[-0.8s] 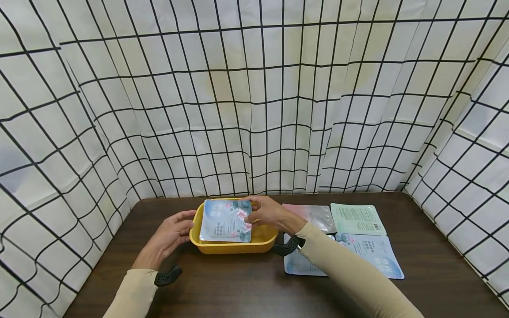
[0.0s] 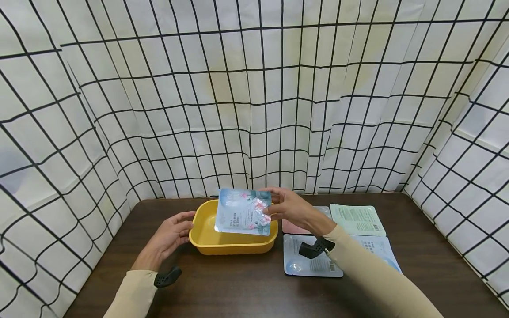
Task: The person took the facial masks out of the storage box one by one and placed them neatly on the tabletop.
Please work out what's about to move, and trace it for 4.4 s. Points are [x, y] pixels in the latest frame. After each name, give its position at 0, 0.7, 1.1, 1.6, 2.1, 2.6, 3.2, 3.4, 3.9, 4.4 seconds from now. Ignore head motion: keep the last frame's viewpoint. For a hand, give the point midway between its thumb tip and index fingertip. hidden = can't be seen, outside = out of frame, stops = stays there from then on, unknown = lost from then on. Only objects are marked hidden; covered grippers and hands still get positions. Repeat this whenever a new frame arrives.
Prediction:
light blue facial mask packet with pink flowers: [243, 212] [269, 221] [284, 245] [302, 279] [315, 298] [318, 301] stops
right hand: [250, 200] [277, 210] [291, 230] [309, 258] [322, 281] [325, 288] [328, 283] [329, 279] [329, 277] [330, 274]

